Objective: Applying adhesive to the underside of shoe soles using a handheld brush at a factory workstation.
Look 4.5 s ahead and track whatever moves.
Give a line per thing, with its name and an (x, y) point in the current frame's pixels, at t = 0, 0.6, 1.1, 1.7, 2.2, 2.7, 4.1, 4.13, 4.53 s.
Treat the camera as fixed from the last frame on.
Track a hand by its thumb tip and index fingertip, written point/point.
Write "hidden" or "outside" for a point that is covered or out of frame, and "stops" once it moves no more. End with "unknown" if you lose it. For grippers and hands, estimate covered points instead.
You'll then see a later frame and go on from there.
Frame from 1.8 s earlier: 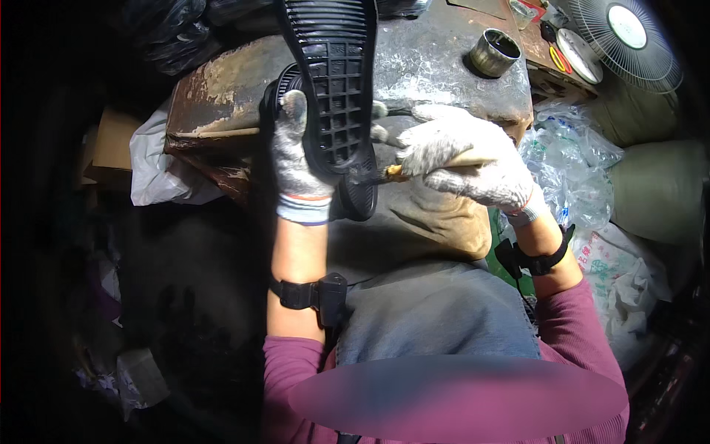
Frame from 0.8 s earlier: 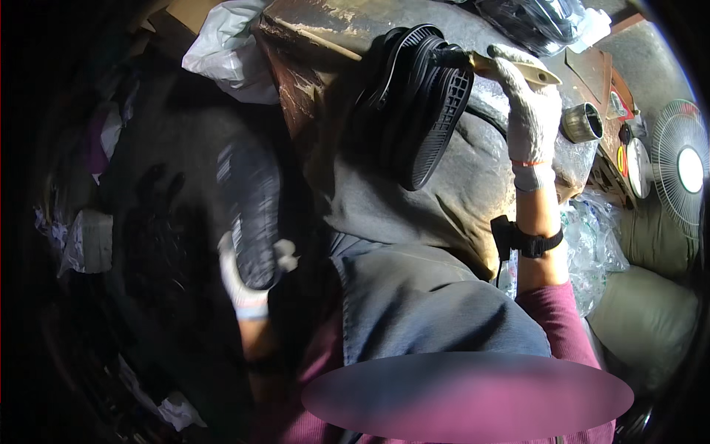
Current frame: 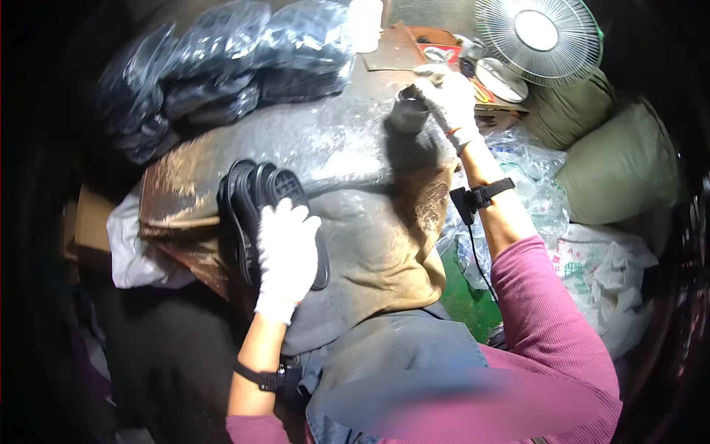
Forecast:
wooden-handled glue brush: (422, 88) (439, 89) (453, 96) (397, 95) (344, 172) (366, 210) (336, 160) (346, 146) (324, 193)
black rubber shoe sole: (297, 222) (289, 226) (301, 133) (334, 163) (333, 187) (319, 167) (323, 201) stops
left hand: (307, 235)/(310, 222) (315, 211)/(311, 213) (283, 161)/(287, 136) (291, 178)/(343, 164) (286, 197)/(336, 181) (278, 169)/(311, 171) (290, 206)/(339, 194) (290, 206)/(338, 193) (289, 202)/(321, 179)
right hand: (422, 83)/(423, 75) (448, 87)/(441, 85) (468, 98)/(462, 94) (415, 93)/(405, 88) (350, 172)/(345, 160) (367, 214)/(363, 200) (348, 161)/(341, 148) (351, 159)/(344, 145) (331, 205)/(320, 191)

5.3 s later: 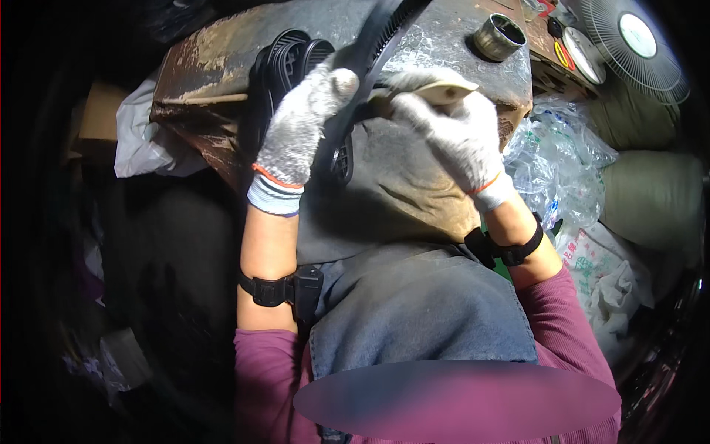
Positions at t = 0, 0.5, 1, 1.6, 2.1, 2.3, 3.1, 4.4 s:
wooden-handled glue brush: (410, 99) (427, 63) (465, 21) (528, 30) (537, 36) (550, 42) (415, 60) (435, 23)
black rubber shoe sole: (361, 67) (226, 262) hidden hidden hidden hidden hidden hidden
black rubber shoe sole: (322, 61) (322, 61) (322, 61) (339, 101) (321, 44) outside (406, 84) (409, 104)
left hand: (348, 80)/(354, 74) (203, 296)/(237, 268) (222, 336)/(220, 323) (315, 148)/(300, 138) (278, 94)/(298, 69) (232, 73)/(332, 30) (331, 89)/(396, 92) (325, 101)/(387, 120)
right hand: (397, 103)/(395, 91) (446, 64)/(436, 52) (487, 36)/(476, 18) (526, 28)/(526, 25) (547, 40)/(539, 38) (555, 50)/(551, 43) (423, 67)/(417, 53) (424, 25)/(421, 14)

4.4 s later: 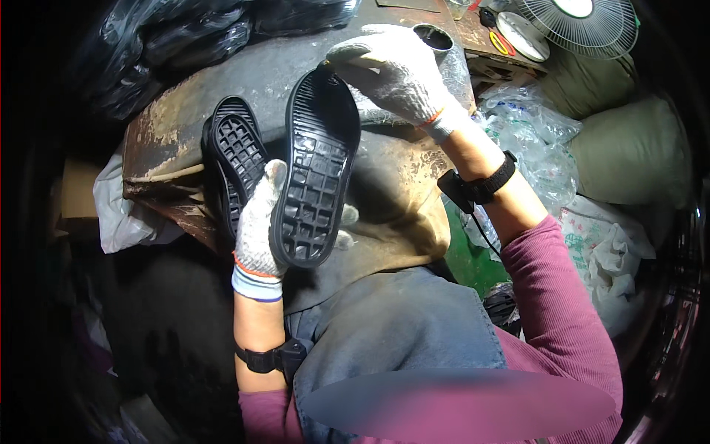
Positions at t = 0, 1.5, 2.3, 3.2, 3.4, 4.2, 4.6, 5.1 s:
wooden-handled glue brush: (349, 61) (313, 227) (350, 103) (444, 33) (454, 31) (476, 38) (441, 25) (367, 19)
black rubber shoe sole: (317, 166) (266, 134) (302, 153) hidden hidden hidden hidden hidden
black rubber shoe sole: (244, 161) (244, 161) (244, 161) (244, 161) (244, 161) (244, 107) (242, 96) (312, 116)
left hand: (267, 164)/(328, 166) (220, 157)/(282, 125) (294, 200)/(293, 173) (227, 365)/(224, 348) (220, 256)/(212, 240) (217, 133)/(218, 104) (210, 136)/(259, 97) (258, 130)/(319, 115)
right hand: (339, 67)/(334, 57) (337, 235)/(317, 216) (342, 103)/(340, 96) (436, 36)/(438, 29) (454, 31)/(449, 24) (492, 42)/(484, 36) (446, 38)/(443, 26) (370, 27)/(360, 14)

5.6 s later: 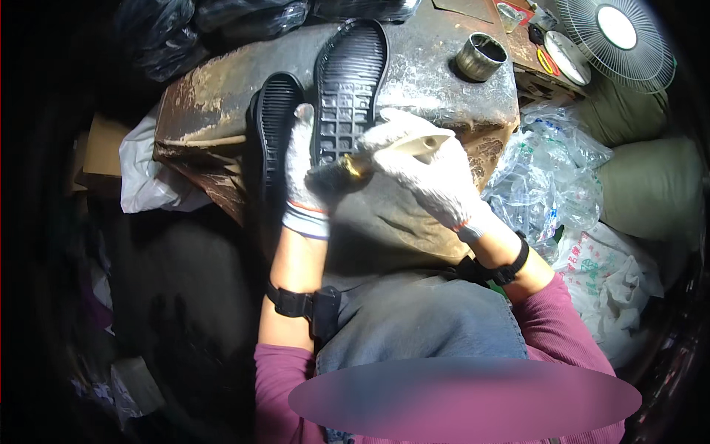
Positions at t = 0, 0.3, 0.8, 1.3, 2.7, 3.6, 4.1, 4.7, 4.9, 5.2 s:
wooden-handled glue brush: (372, 159) (413, 135) (433, 87) (437, 51) (388, 156) (329, 52) (395, 47) (512, 47) (495, 48) (538, 53)
black rubber shoe sole: (347, 105) (358, 96) (376, 127) (378, 136) (342, 113) (262, 418) hidden hidden hidden hidden
black rubber shoe sole: (277, 133) (277, 133) (277, 133) (277, 133) (277, 133) (277, 133) (277, 133) (307, 122) (294, 102) (277, 73)
left hand: (304, 107)/(358, 97) (302, 97)/(346, 99) (318, 132)/(367, 138) (323, 137)/(383, 134) (311, 123)/(330, 110) (276, 418)/(262, 401) (234, 259)/(233, 250) (262, 153)/(251, 146) (252, 145)/(249, 135) (246, 114)/(299, 94)
right hand: (387, 156)/(381, 135) (410, 140)/(406, 127) (433, 86)/(436, 81) (421, 56)/(427, 50) (381, 161)/(375, 148) (358, 44)/(341, 39) (393, 96)/(395, 78) (506, 45)/(510, 40) (490, 51)/(492, 47) (549, 55)/(541, 52)

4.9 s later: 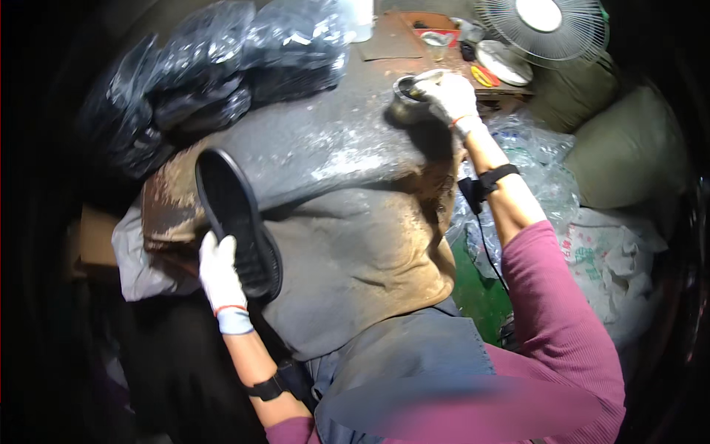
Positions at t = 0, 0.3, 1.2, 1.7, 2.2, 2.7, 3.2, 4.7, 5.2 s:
wooden-handled glue brush: (424, 84) (466, 73) (330, 176) (348, 224) (356, 155) (351, 131) (330, 145) (299, 182) (241, 208)
black rubber shoe sole: (235, 222) (240, 204) (316, 212) (296, 193) (317, 214) (324, 225) (320, 224) (279, 285) hidden
left hand: (225, 238)/(222, 228) (212, 215)/(253, 188) (280, 213)/(326, 201) (261, 200)/(290, 195) (283, 219)/(316, 214) (284, 222)/(337, 215) (284, 221)/(335, 212) (266, 304)/(279, 286) outside
right hand: (419, 90)/(421, 84) (477, 72)/(469, 71) (335, 180)/(326, 167) (345, 234)/(337, 221) (354, 157)/(356, 149) (344, 134)/(346, 124) (331, 153)/(324, 144) (297, 187)/(293, 172) (240, 184)/(232, 179)

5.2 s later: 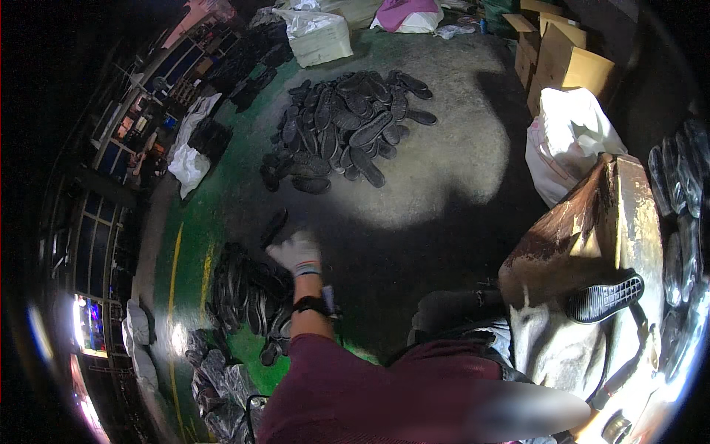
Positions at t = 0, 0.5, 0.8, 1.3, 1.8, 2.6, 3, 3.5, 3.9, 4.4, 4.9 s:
wooden-handled glue brush: (643, 327) (631, 424) hidden outside hidden hidden (630, 426) (607, 390) (589, 409) (614, 431) (637, 402)
black rubber shoe sole: (605, 300) (605, 300) (610, 310) (610, 293) (609, 300) (650, 349) (614, 387) (614, 378) (622, 378) (602, 388) (598, 384)
left hand: (328, 241)/(332, 231) (614, 292)/(625, 288) (617, 323)/(616, 329) (636, 285)/(639, 290) (621, 301)/(624, 313) (652, 318)/(646, 359) (622, 356)/(612, 392) (619, 348)/(617, 380) (634, 351)/(617, 375) (614, 361)/(597, 386) (611, 355)/(602, 390)
right hand: (656, 340)/(659, 327) outside unknown

